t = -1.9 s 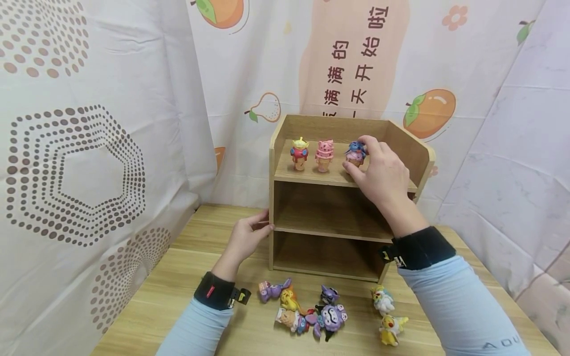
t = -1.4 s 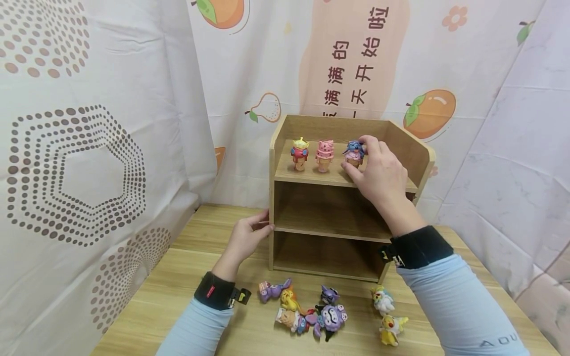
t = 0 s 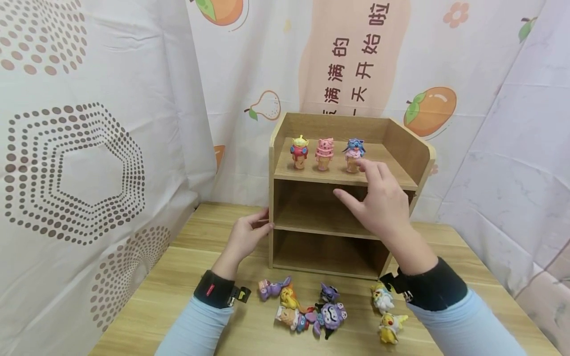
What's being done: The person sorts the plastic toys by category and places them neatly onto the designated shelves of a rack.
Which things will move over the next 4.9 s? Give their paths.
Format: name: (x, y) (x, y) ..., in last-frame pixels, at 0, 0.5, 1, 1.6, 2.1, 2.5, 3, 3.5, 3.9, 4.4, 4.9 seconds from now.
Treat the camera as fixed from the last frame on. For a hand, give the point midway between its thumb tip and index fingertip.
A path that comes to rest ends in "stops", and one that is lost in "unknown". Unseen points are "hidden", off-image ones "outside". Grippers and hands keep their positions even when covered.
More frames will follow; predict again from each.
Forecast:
right hand: (353, 178) (339, 207) (329, 230) (315, 261) (307, 289) (303, 307) (301, 319) (298, 326) (297, 328) stops

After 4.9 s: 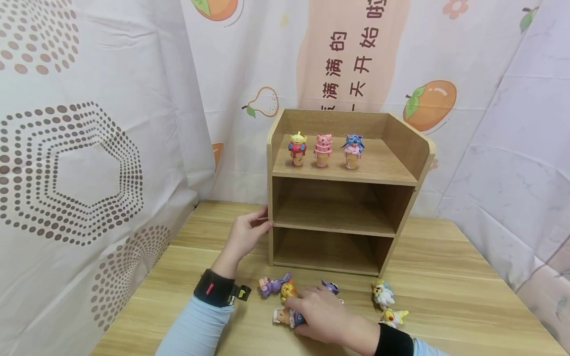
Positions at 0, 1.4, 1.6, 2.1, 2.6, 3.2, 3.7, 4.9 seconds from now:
cherry-topped blue and white ice cream cone toy: (291, 317) (294, 313) (294, 313) (298, 312) (303, 308) (309, 299) (320, 276) (347, 246)
right hand: (294, 324) (302, 318) (302, 317) (306, 315) (308, 307) (315, 296) (327, 276) (358, 245)

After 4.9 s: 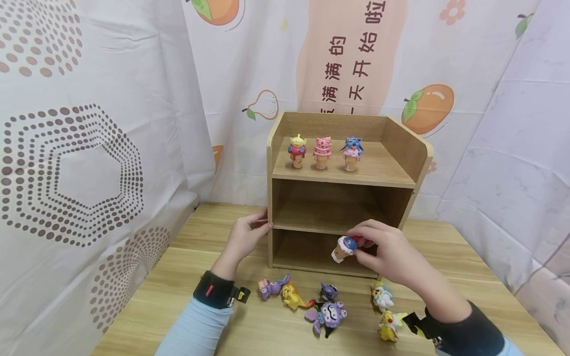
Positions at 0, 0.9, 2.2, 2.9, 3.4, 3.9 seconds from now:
cherry-topped blue and white ice cream cone toy: (346, 247) (367, 219) (394, 176) (391, 163) (390, 160) (390, 157)
right hand: (357, 246) (382, 218) (411, 173) (408, 157) (407, 153) (405, 151)

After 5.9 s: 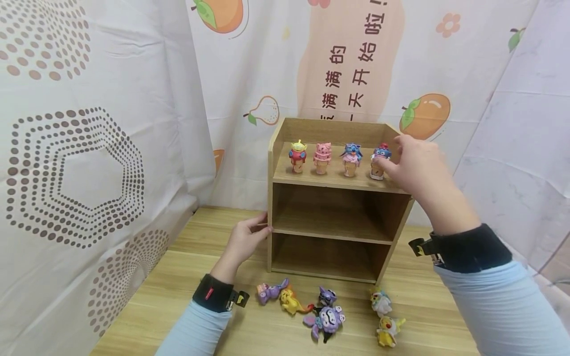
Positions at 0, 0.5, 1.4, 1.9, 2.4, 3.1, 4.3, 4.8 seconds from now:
left hand: (274, 222) (274, 222) (274, 222) (275, 221) (274, 222) (275, 222) (269, 211) (276, 221)
right hand: (391, 150) (386, 153) (390, 154) (392, 154) (393, 154) (393, 151) (437, 183) (434, 205)

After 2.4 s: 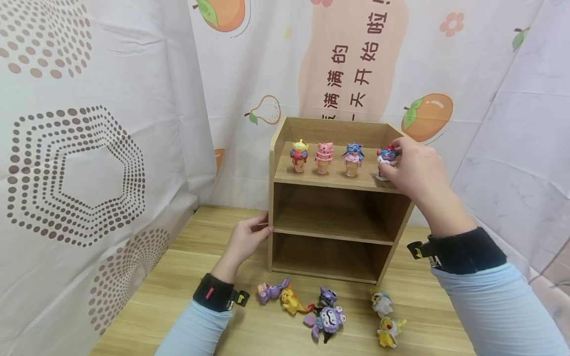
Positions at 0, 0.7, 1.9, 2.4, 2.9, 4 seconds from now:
left hand: (275, 222) (275, 221) (270, 211) (277, 221) (284, 233) (286, 257)
right hand: (395, 154) (395, 151) (440, 184) (437, 205) (413, 211) (410, 216)

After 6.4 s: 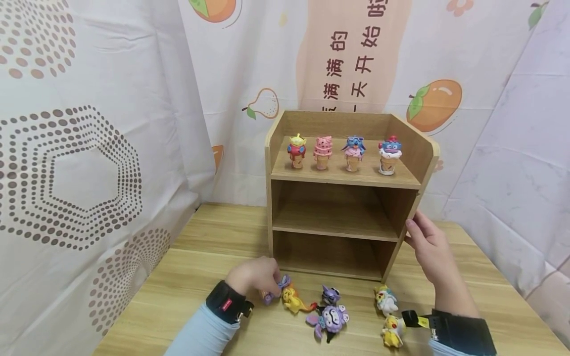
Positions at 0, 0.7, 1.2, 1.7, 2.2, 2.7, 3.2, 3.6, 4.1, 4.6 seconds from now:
purple rabbit toy: (276, 289) (283, 271) (288, 255) (283, 235) (280, 227) (285, 221) (296, 211) stops
left hand: (279, 295) (289, 279) (293, 261) (290, 242) (288, 233) (293, 225) (305, 214) (307, 210) (306, 211) (306, 216)

